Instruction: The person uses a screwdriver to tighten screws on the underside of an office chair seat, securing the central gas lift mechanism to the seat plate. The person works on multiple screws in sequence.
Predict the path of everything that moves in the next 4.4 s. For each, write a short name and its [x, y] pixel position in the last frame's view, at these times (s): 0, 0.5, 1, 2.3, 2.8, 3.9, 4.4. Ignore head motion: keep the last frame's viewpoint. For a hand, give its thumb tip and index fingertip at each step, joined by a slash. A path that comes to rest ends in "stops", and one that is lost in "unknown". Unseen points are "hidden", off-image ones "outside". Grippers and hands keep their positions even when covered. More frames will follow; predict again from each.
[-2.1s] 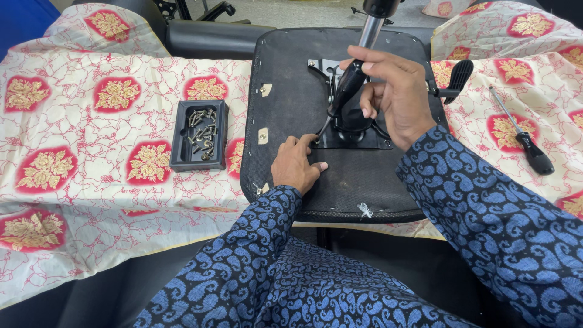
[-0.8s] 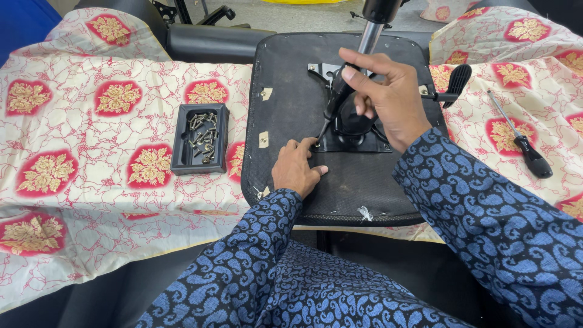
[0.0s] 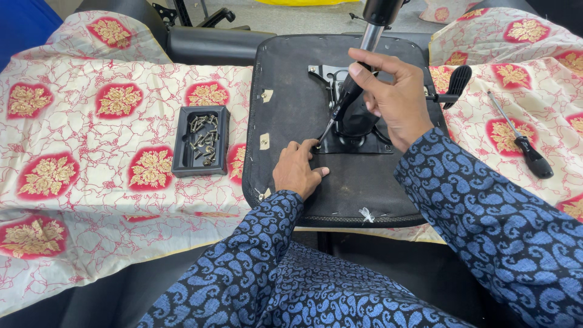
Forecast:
right hand: [352, 71]/[348, 54] [348, 72]/[347, 53] [352, 70]/[347, 54] [359, 70]/[357, 58] [357, 71]/[355, 58] [362, 76]/[348, 61] [370, 75]/[354, 60]

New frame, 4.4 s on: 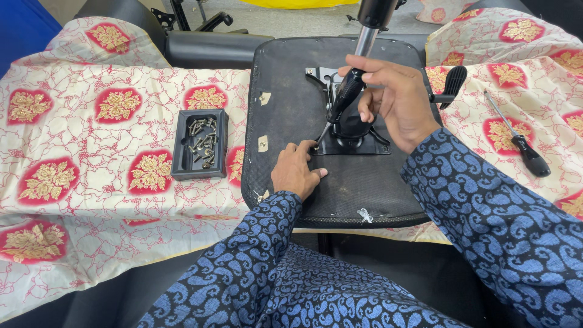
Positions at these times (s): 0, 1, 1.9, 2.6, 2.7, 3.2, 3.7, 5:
right hand: [366, 76]/[350, 62] [370, 76]/[352, 64] [366, 77]/[349, 61] [351, 71]/[347, 56] [352, 72]/[348, 55] [350, 73]/[343, 58] [353, 73]/[343, 57] [364, 76]/[366, 57]

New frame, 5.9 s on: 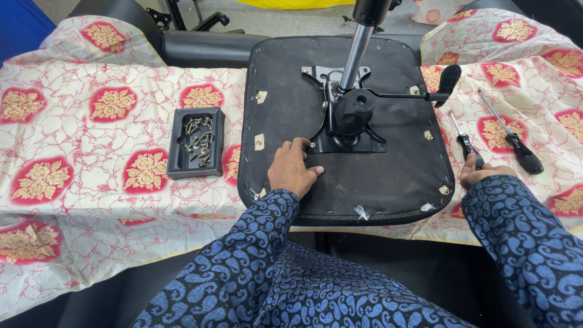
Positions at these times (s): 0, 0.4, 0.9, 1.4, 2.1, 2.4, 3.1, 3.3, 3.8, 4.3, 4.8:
left hand: [322, 171]/[306, 145] [322, 170]/[310, 142] [311, 153]/[312, 135] [312, 147]/[304, 143] [320, 147]/[310, 138] [318, 146]/[307, 147] [318, 143]/[304, 149] [316, 146]/[304, 146] stops
right hand: [488, 172]/[480, 165] [476, 155]/[481, 155] [321, 161]/[319, 145] [314, 158]/[322, 134] stops

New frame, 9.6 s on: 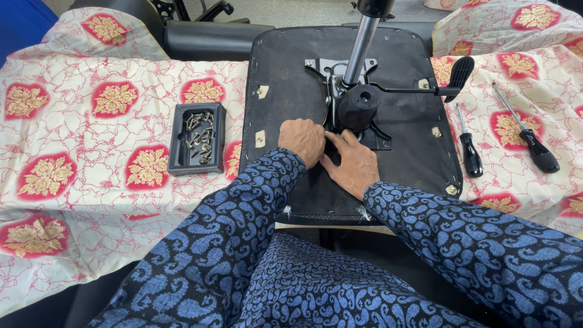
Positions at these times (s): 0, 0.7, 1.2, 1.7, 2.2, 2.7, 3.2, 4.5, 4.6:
left hand: [322, 149]/[310, 147] [321, 144]/[311, 144] [320, 141]/[312, 145] [320, 142]/[313, 142] [325, 145]/[313, 146] [323, 144]/[315, 143] [323, 145]/[314, 144] [205, 128]/[205, 142] [217, 127]/[218, 135]

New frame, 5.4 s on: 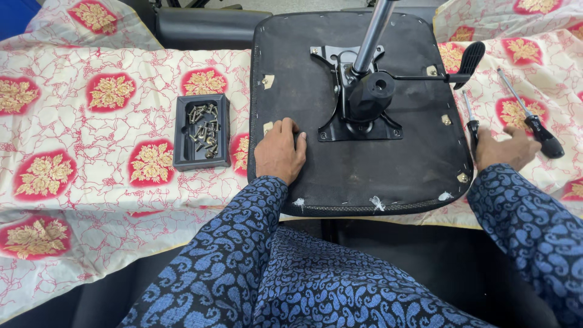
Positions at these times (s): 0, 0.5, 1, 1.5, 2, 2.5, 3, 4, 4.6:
short black-handled screwdriver: [474, 129] [482, 133] [504, 97] [428, 57] [353, 17] [341, 3] outside outside outside
left hand: [304, 134]/[294, 131] [303, 137]/[293, 133] [303, 136]/[293, 133] [301, 130]/[290, 127] [302, 99]/[293, 90] [313, 94]/[299, 65] [321, 93]/[304, 46] [317, 95]/[305, 51] [318, 93]/[308, 43]
right hand: [484, 130]/[506, 130] [477, 156]/[491, 156] [520, 103]/[510, 118] [430, 69]/[444, 64] [351, 11]/outside [343, 6]/outside outside outside outside

